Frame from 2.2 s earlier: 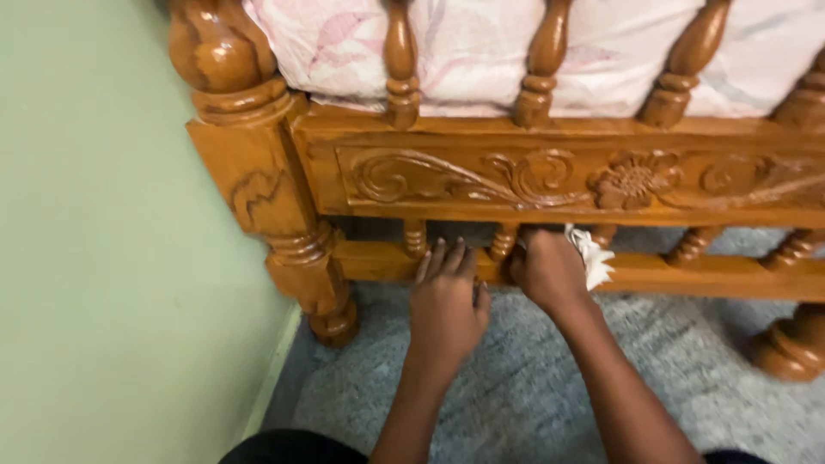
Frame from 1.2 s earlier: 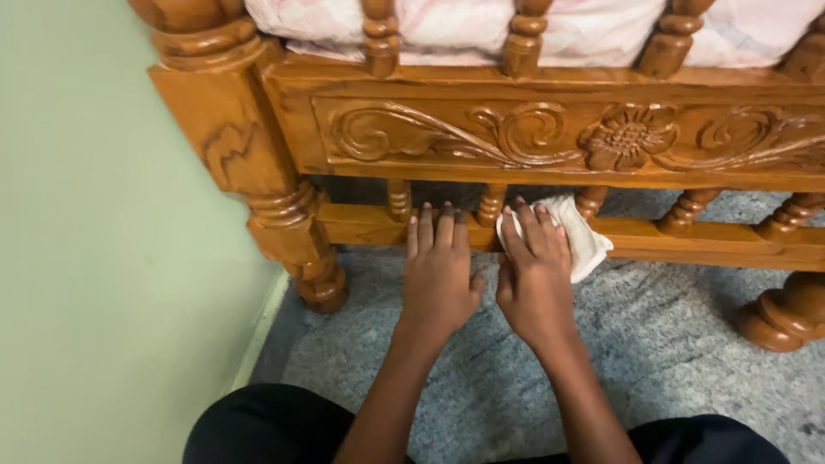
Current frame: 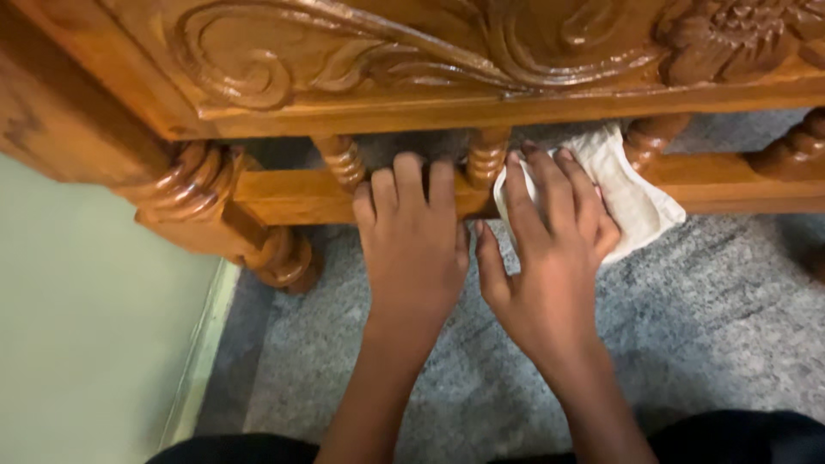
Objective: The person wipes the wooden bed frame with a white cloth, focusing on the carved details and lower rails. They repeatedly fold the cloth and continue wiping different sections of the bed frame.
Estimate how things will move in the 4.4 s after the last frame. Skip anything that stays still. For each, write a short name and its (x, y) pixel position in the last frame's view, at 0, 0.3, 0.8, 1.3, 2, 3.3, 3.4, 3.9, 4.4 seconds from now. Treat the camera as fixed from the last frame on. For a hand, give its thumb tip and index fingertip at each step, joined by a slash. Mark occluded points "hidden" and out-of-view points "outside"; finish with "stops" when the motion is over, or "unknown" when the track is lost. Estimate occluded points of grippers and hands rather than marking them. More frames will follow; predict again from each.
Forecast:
white cloth: (608, 196) (608, 185) (567, 197) (521, 204) (557, 202) (512, 218) (521, 221) (651, 235) (582, 206)
left hand: (459, 219)/(444, 166) (455, 211)/(446, 156) (459, 214)/(441, 151) (462, 216)/(438, 151) (460, 222)/(433, 155) (468, 229)/(444, 157) (472, 233)/(448, 156) (473, 244)/(445, 157) (517, 262)/(519, 191)
right hand: (485, 231)/(511, 163) (489, 223)/(510, 156) (503, 235)/(494, 172) (493, 220)/(537, 167) (539, 201)/(562, 181) (504, 231)/(525, 173) (522, 236)/(525, 166) (664, 240)/(687, 194) (559, 236)/(601, 183)

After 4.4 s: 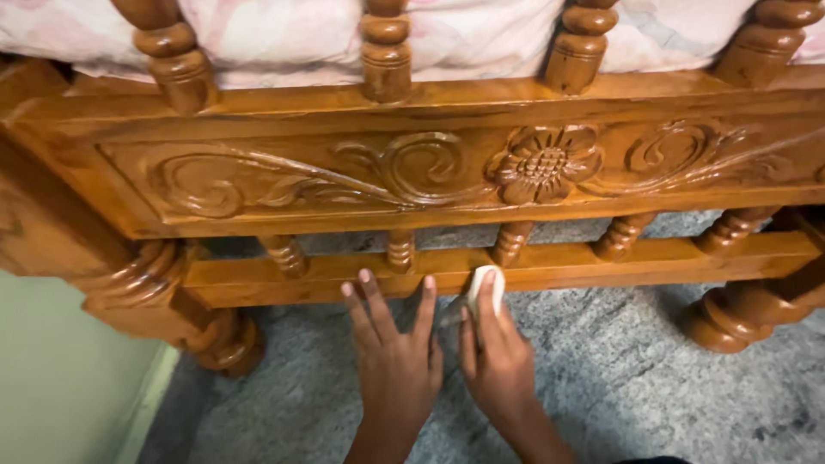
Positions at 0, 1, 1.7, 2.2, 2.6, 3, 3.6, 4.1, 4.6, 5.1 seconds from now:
white cloth: (480, 291) (492, 307) (545, 295) (578, 284) (517, 299) (565, 292) (570, 306) (499, 306) (556, 290) (536, 280)
left hand: (437, 336)/(431, 280) (421, 320)/(420, 272) (421, 316)/(420, 267) (424, 315)/(423, 271) (425, 316)/(424, 271) (424, 315)/(423, 271) (424, 317)/(419, 272) (449, 324)/(429, 282) (500, 345)/(492, 283) (513, 300)/(478, 264)
right hand: (466, 314)/(490, 274) (491, 305)/(528, 265) (550, 293)/(561, 249) (592, 286)/(591, 248) (531, 300)/(536, 257) (573, 279)/(584, 244) (578, 283)/(585, 246) (490, 310)/(536, 260) (557, 294)/(564, 255) (525, 311)/(539, 261)

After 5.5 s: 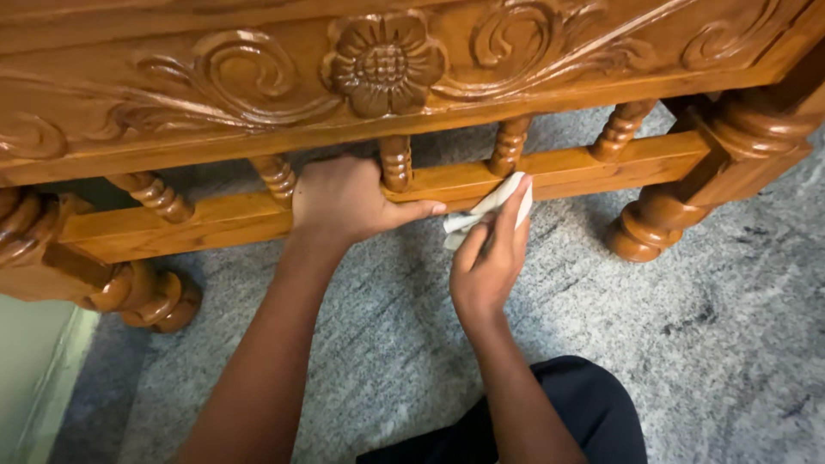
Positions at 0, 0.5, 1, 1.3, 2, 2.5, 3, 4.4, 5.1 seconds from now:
white cloth: (487, 211) (440, 227) (457, 221) (453, 224) (534, 216) (474, 226) (560, 207) (538, 234) (518, 231)
left hand: (441, 216)/(385, 188) (439, 217)/(367, 198) (439, 216)/(364, 199) (439, 221)/(364, 201) (441, 222)/(372, 204) (435, 220)/(371, 199) (444, 219)/(394, 165) (433, 221)/(364, 198) (442, 233)/(379, 159)
right hand: (486, 220)/(523, 175) (439, 229)/(497, 187) (454, 217)/(506, 178) (449, 219)/(505, 181) (556, 197)/(586, 195) (491, 207)/(513, 205) (596, 178)/(603, 182) (528, 176)/(521, 191) (506, 216)/(524, 168)

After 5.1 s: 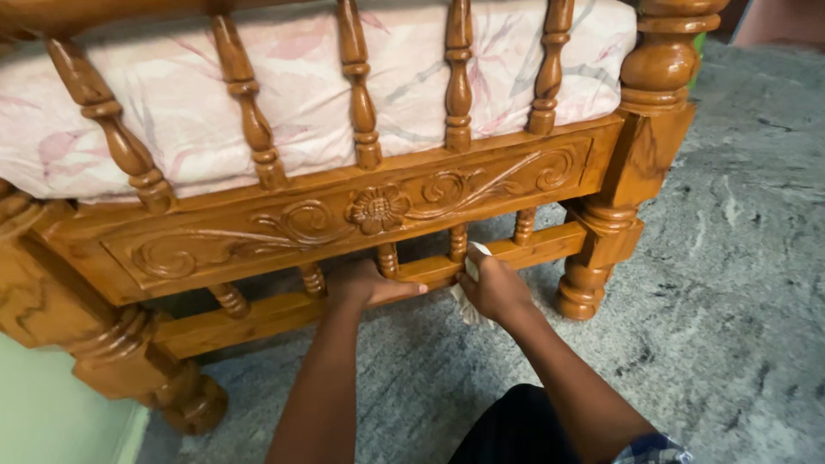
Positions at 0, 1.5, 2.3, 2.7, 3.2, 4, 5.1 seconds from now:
white cloth: (469, 286) (297, 239) (169, 177) (177, 212) (107, 273) (9, 258) (25, 265)
left hand: (422, 294)/(373, 254) (206, 246)/(181, 217) (128, 252)/(98, 245) (135, 254)/(102, 240) (96, 252)/(101, 243) outside outside
right hand: (459, 277)/(466, 247) (262, 217)/(270, 182) (179, 228)/(177, 198) (199, 241)/(154, 214) (111, 218)/(54, 205) (30, 270)/(53, 226) (37, 281)/(35, 233)

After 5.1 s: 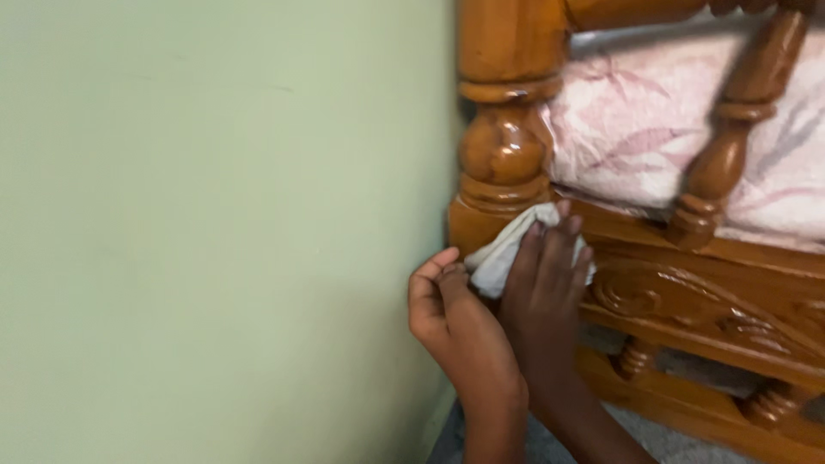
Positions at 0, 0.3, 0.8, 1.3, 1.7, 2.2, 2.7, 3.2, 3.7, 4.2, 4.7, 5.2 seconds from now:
white cloth: (513, 250) (535, 309) (507, 269) (521, 337) (540, 346) (555, 321) (545, 321) (543, 324) (543, 324) (545, 325) (541, 328) (537, 327)
left hand: (448, 275)/(458, 256) (481, 281)/(467, 271) (497, 286)/(489, 265) (464, 301)/(464, 275) (463, 301)/(455, 271) (491, 303)/(460, 288) (531, 317)/(458, 278) (530, 312)/(489, 312) (526, 312)/(486, 302) (528, 312)/(486, 302) (525, 311)/(491, 303) (524, 308)/(511, 322)
right hand: (506, 265)/(544, 227) (483, 319)/(489, 286) (490, 300)/(468, 271) (495, 340)/(501, 304) (506, 381)/(529, 332) (543, 318)/(552, 330) (535, 330)/(546, 338) (532, 330)/(544, 319) (533, 335)/(542, 323) (532, 336)/(544, 321) (535, 341)/(553, 325) (529, 338)/(536, 333)

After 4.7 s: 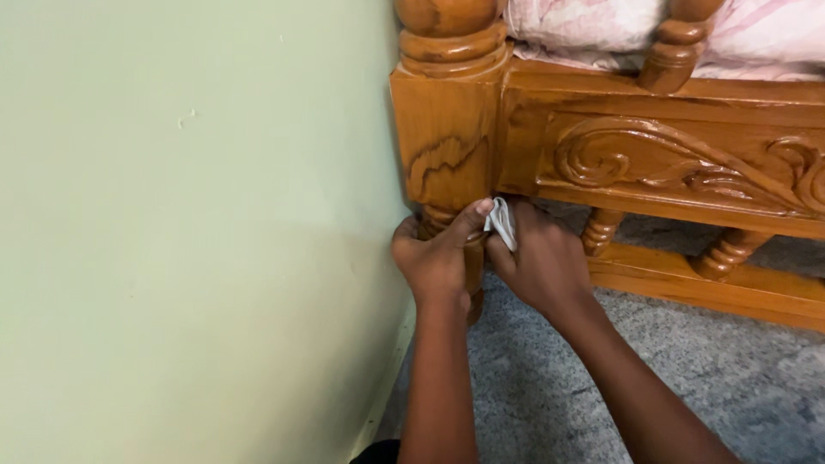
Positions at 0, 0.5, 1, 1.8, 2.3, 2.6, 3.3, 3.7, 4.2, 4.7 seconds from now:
white cloth: (501, 223) (498, 222) (494, 231) (501, 214) (505, 216) (503, 231) (492, 243) (492, 235) (497, 234) (502, 219)
left hand: (485, 200)/(448, 201) (483, 199)/(470, 220) (486, 203)/(469, 213) (486, 202)/(463, 213) (485, 199)/(454, 222) (486, 202)/(466, 218) stops
right hand: (496, 236)/(513, 218) (490, 233)/(497, 228) (481, 260)/(494, 236) (494, 225)/(503, 235) (500, 229)/(507, 213) (498, 242)/(500, 230) (482, 238)/(497, 206) (474, 237)/(497, 213) (492, 234)/(503, 217) (495, 237)/(516, 206)

